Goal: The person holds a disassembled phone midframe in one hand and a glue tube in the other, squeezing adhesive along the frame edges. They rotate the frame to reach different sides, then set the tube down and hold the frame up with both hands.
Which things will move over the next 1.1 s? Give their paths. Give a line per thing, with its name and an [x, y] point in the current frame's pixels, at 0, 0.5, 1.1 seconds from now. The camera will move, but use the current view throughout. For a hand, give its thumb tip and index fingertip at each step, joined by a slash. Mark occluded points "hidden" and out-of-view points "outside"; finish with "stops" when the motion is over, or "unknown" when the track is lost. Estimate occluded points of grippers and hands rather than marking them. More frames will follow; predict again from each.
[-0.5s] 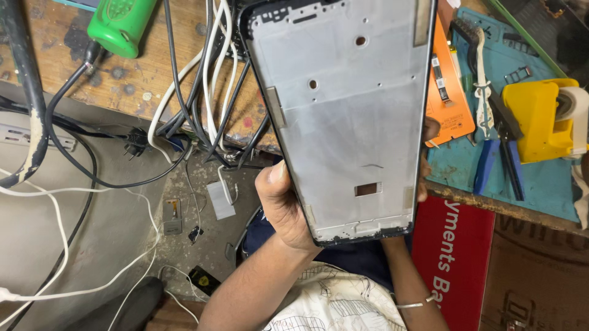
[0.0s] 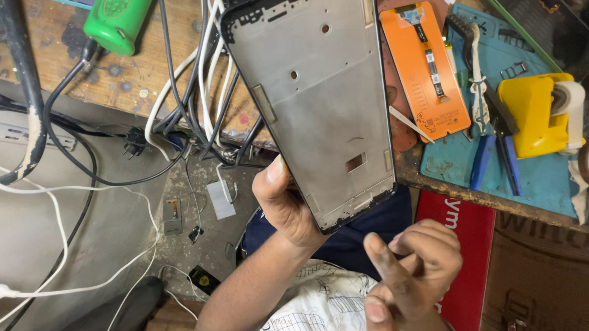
silver phone midframe with black rim: [318, 110] [314, 108] [305, 109]
left hand: [274, 157]/[317, 142] [267, 158]/[313, 160] [263, 159]/[308, 153]
right hand: [377, 304]/[372, 236] [359, 294]/[366, 229] [346, 283]/[350, 225]

